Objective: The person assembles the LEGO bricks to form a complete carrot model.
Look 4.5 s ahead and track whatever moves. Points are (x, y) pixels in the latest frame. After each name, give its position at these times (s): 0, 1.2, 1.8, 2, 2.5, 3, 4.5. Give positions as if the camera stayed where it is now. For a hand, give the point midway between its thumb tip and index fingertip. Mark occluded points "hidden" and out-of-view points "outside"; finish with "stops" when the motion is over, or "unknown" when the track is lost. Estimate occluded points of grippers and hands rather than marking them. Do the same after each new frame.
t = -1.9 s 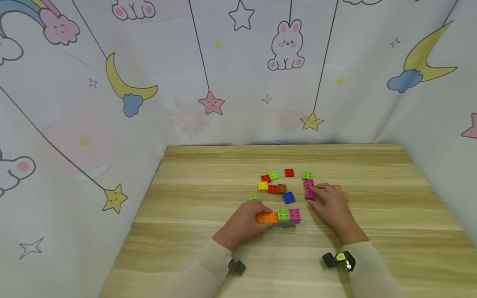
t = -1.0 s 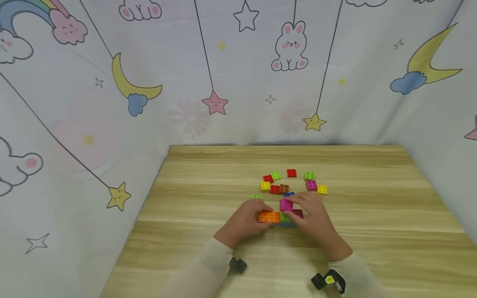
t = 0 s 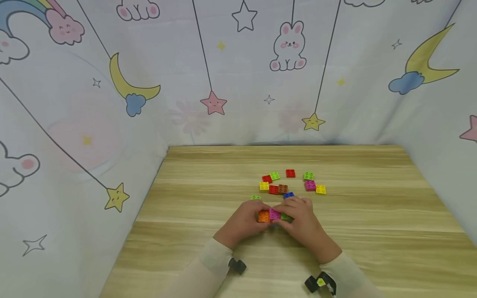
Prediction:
lime green square brick: (256, 198) (256, 198) (256, 198) (256, 198) (256, 201) (256, 206) (261, 209)
left hand: (268, 216) (268, 217) (267, 214) (257, 202) (252, 200) (248, 205) (256, 212)

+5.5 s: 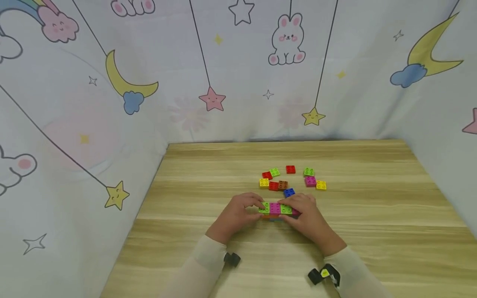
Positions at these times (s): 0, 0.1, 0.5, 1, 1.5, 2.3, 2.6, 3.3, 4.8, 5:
blue square brick: (289, 192) (289, 192) (289, 192) (289, 192) (289, 192) (289, 192) (289, 193) (295, 200) (291, 205) (291, 205)
left hand: (260, 211) (260, 212) (260, 212) (259, 201) (259, 208) stops
right hand: (273, 208) (273, 208) (273, 208) (274, 208) (273, 208) (290, 188) (285, 190) (291, 199) (285, 208) (285, 208)

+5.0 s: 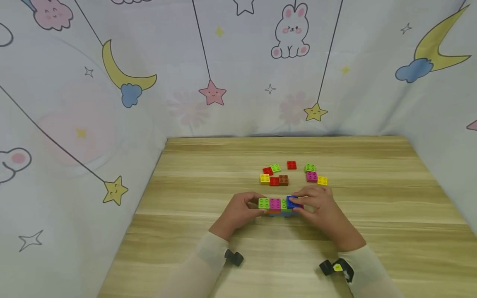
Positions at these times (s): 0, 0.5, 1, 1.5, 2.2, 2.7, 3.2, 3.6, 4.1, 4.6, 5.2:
magenta square brick: (312, 177) (312, 177) (312, 177) (312, 179) (307, 177) (282, 198) stops
left hand: (262, 205) (262, 205) (262, 205) (262, 205) (262, 204) (262, 204) (262, 204) (262, 204) (262, 204) (263, 204) (253, 185)
right hand: (286, 205) (286, 204) (297, 185) (304, 178) (300, 178) (275, 200) (275, 203) (272, 203) (272, 201) (273, 200) (279, 202)

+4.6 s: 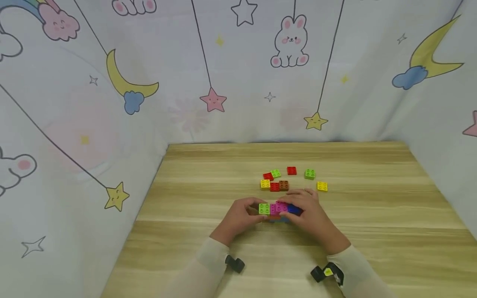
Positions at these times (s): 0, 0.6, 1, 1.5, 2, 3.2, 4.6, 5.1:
yellow square brick: (265, 184) (265, 184) (265, 184) (264, 184) (263, 196) (270, 205) stops
left hand: (263, 209) (254, 190) (259, 184) (259, 183) (259, 196) (265, 209) stops
right hand: (274, 205) (279, 208) (279, 207) (279, 208) (279, 208) (279, 207) (319, 182) (316, 184)

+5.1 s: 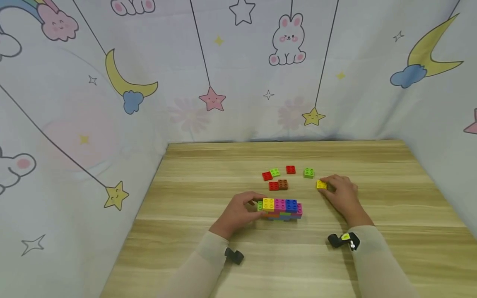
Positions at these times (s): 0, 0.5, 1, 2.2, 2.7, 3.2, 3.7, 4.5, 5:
yellow square plate brick: (321, 185) (304, 197) (298, 202) (308, 198) stops
brown square brick: (282, 185) (282, 185) (282, 185) (282, 185) (283, 184) (287, 180) (292, 200) (283, 201) (283, 199)
right hand: (314, 183) (298, 196) (292, 204) (302, 197) (281, 185) (283, 181) (290, 201) (280, 202) (280, 203)

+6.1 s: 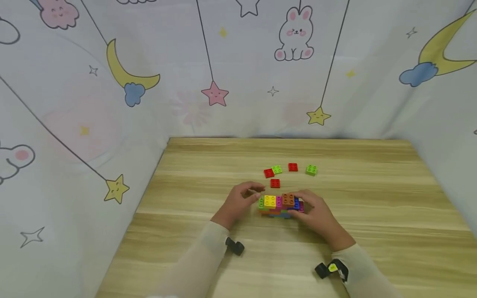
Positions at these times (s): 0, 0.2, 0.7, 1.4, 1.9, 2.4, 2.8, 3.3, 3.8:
multicolored brick assembly: (281, 207) (282, 208) (292, 213) (296, 218) (295, 214) (293, 211) stops
lime green square brick: (312, 170) (312, 170) (312, 170) (313, 172) (292, 164) (285, 198) (289, 203) stops
left hand: (259, 190) (259, 179) (295, 168) (309, 170) (287, 165) (279, 199) (283, 204) stops
right hand: (283, 203) (284, 203) (291, 208) (297, 212) (297, 210) (294, 207) stops

